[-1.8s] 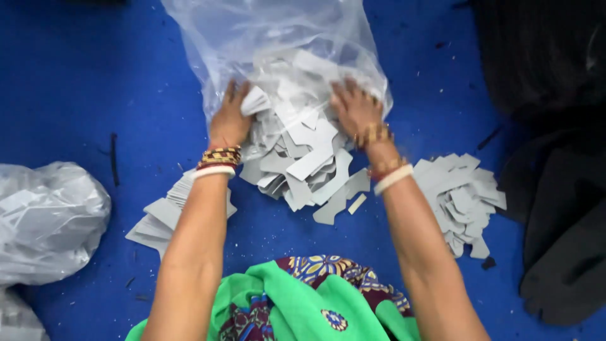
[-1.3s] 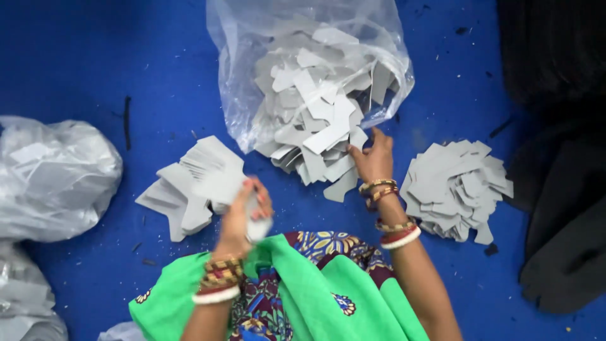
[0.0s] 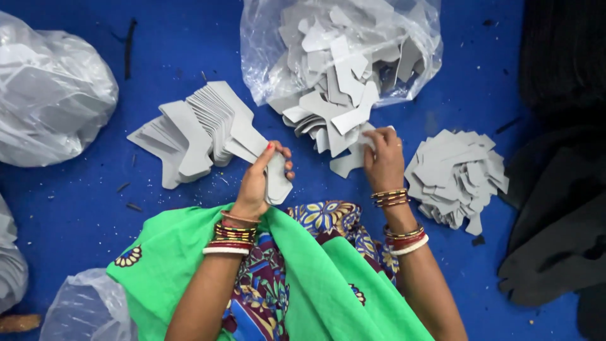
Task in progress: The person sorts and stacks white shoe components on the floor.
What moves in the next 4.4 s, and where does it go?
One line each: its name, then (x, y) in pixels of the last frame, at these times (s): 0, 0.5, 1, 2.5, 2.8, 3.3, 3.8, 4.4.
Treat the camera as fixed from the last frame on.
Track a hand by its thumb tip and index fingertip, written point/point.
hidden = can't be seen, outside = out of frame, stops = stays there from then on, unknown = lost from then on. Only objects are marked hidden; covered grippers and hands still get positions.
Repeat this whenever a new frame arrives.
white shoe component: (358, 112) (361, 129) (279, 171) hidden hidden hidden hidden hidden
white shoe component: (345, 72) (345, 72) (345, 72) (345, 72) (345, 72) (354, 96) (280, 163) hidden
white shoe component: hidden hidden hidden hidden hidden (336, 92) (336, 92) (337, 122)
left hand: (272, 148)/(280, 149) (269, 149)/(279, 159) (260, 160)/(296, 152) (282, 153)/(285, 155) (283, 152)/(285, 155) (284, 155)/(285, 157) (269, 148)/(291, 138) (275, 149)/(288, 149)
right hand: (365, 144)/(361, 134) (366, 140)/(360, 133) (283, 168)/(281, 151) (478, 199)/(465, 182) (419, 146)/(415, 134) (358, 122)/(361, 111) (313, 153)/(310, 141) (351, 131)/(357, 117)

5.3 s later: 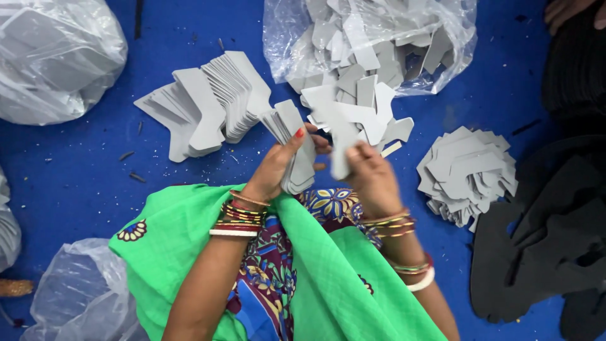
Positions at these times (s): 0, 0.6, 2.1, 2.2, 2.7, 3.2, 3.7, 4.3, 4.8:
white shoe component: (363, 117) (357, 116) (304, 143) hidden hidden hidden hidden hidden hidden
white shoe component: (366, 93) (366, 93) (366, 93) (366, 93) (383, 112) (381, 114) (392, 120) (484, 154) (484, 154)
white shoe component: hidden hidden hidden hidden hidden hidden (375, 131) (379, 122) (324, 140)
left hand: (301, 134)/(316, 132) (305, 143)/(303, 124) (293, 131)/(309, 118) (295, 134)/(302, 115) (301, 137)/(302, 119) (304, 139)/(304, 122) (303, 139)/(305, 122) (304, 140)/(305, 124) (304, 137)/(310, 119)
right hand: (351, 151)/(346, 143) (363, 134)/(377, 112) (330, 166)/(324, 159) (339, 156)/(332, 147) (370, 142)/(382, 136) (369, 143)/(381, 129) (390, 143)/(394, 140) (365, 148)/(386, 135) (345, 161)/(345, 148)

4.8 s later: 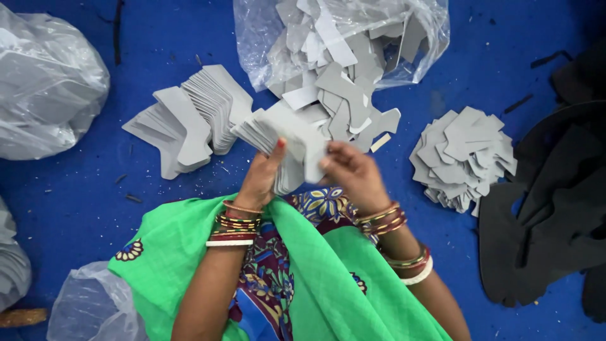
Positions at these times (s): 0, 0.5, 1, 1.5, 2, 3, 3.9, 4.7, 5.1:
white shoe component: (305, 140) (278, 147) hidden hidden hidden hidden hidden hidden hidden
white shoe component: (345, 90) (344, 90) (321, 129) (274, 141) hidden hidden hidden hidden hidden
white shoe component: hidden hidden (354, 97) (351, 99) (405, 92) (456, 136) hidden hidden hidden
white shoe component: hidden hidden hidden (341, 121) (341, 121) (344, 129) (282, 145) hidden hidden
white shoe component: hidden hidden hidden hidden hidden (366, 67) (366, 67) (349, 81) (356, 82)
left hand: (283, 139)/(290, 121) (284, 142)/(287, 129) (268, 137)/(285, 125) (284, 146)/(281, 122) (286, 148)/(288, 123) stops
right hand: (329, 159)/(329, 145) (347, 114)/(364, 95) (333, 135)/(333, 131) (343, 120)/(363, 100) (413, 118)/(415, 111) (348, 151)/(358, 146) (330, 110)/(339, 90) (326, 106)/(335, 89) (369, 89)/(368, 82)

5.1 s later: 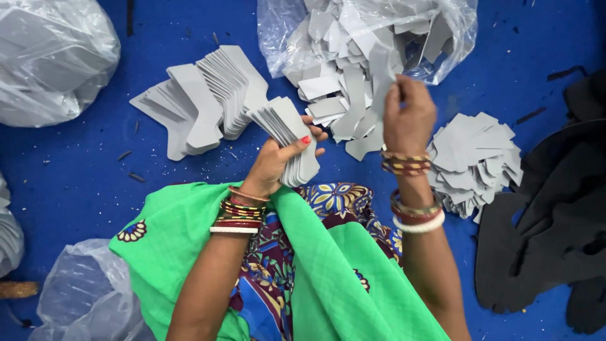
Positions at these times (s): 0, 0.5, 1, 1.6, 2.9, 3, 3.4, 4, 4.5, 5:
white shoe component: (382, 78) (297, 129) hidden hidden hidden hidden hidden hidden hidden hidden
white shoe component: (353, 104) (353, 104) (363, 105) (377, 100) (355, 132) (338, 130) hidden hidden hidden hidden
white shoe component: hidden hidden hidden hidden (388, 95) (388, 95) (383, 92) (427, 121) hidden hidden
white shoe component: hidden hidden hidden hidden hidden hidden hidden (391, 54) (431, 86) (475, 120)
left hand: (306, 138)/(311, 120) (303, 138)/(304, 104) (297, 128)/(301, 111) (294, 125)/(301, 109) (303, 133)/(316, 121) (297, 135)/(310, 116) (299, 138)/(307, 118) (301, 134)/(308, 115) stops
right hand: (391, 87)/(392, 79) (352, 123)/(359, 102) (363, 115)/(376, 103) (367, 116)/(376, 114) (339, 145)/(337, 138) (331, 153)/(318, 147) (385, 104)/(373, 71) (455, 149)/(465, 146) (421, 110)/(438, 97) (460, 148)/(461, 142)

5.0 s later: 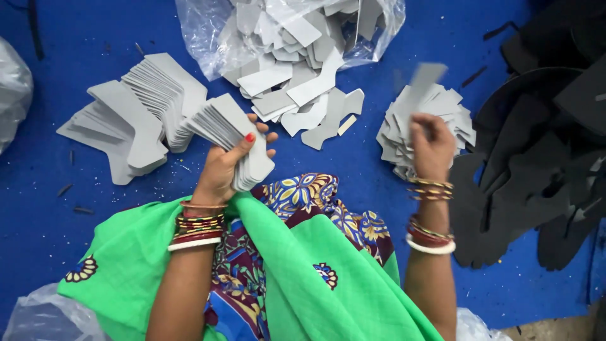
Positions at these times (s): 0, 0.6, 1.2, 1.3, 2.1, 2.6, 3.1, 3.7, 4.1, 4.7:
stack of white shoe components: (235, 137) (230, 143) (232, 143) (231, 144) (240, 148) (242, 141) (249, 149) (237, 146) stops
white shoe component: (418, 95) (412, 119) hidden hidden hidden hidden hidden hidden hidden hidden
white shoe component: (318, 82) (318, 83) (264, 131) (260, 135) (248, 144) hidden hidden hidden hidden hidden
white shoe component: (329, 121) (329, 121) (329, 121) (329, 121) (335, 117) (338, 120) (270, 142) hidden hidden hidden
white shoe component: hidden hidden hidden hidden hidden hidden (347, 107) (350, 98) (391, 119) (414, 114)
left hand: (250, 136)/(254, 117) (250, 142)/(252, 124) (250, 143)/(259, 136) (250, 145)/(261, 136) (259, 151)/(256, 122) (259, 141)/(261, 113) (268, 159)/(273, 135) (255, 147)/(260, 122) stops
right hand: (412, 124)/(411, 118) (317, 82)/(341, 73) (283, 156)/(280, 151) (283, 160)/(278, 156) (321, 135)/(349, 112) (337, 132)/(334, 127) (279, 156)/(286, 135) (354, 127)/(363, 113) (386, 144)/(391, 144) (357, 141)/(375, 137)

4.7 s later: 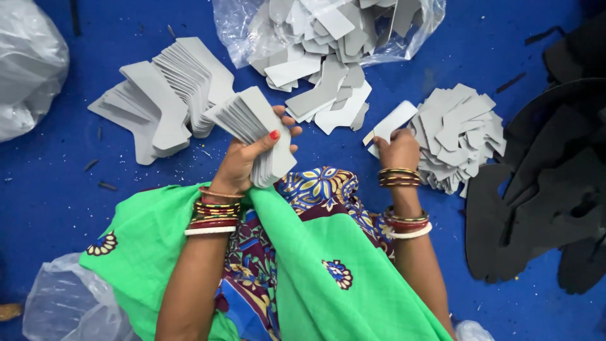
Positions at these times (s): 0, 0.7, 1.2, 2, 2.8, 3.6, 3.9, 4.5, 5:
stack of white shoe components: (258, 133) (249, 128) (249, 129) (250, 130) (255, 130) (261, 132) (264, 132) (268, 142) (272, 140)
white shoe component: (391, 125) (260, 120) hidden hidden hidden hidden hidden hidden hidden
white shoe component: (322, 91) (322, 91) (330, 115) (492, 122) stops
white shoe component: hidden hidden hidden hidden (338, 77) (294, 113) (301, 140) (344, 136) (503, 149)
left hand: (277, 136)/(282, 111) (271, 127)/(272, 105) (267, 124)/(269, 106) (269, 127)/(270, 108) (275, 128)/(277, 109) (280, 131)/(287, 113) (281, 133)/(292, 117) (287, 154)/(294, 123) (293, 141)/(293, 120)
right hand: (377, 139)/(396, 137) (274, 168)/(278, 135) (340, 117)/(348, 113) (328, 92)/(320, 82) (334, 99)/(334, 90) (288, 152)/(287, 140) (318, 136)/(316, 112) (348, 150)/(349, 142) (349, 171)/(354, 145)

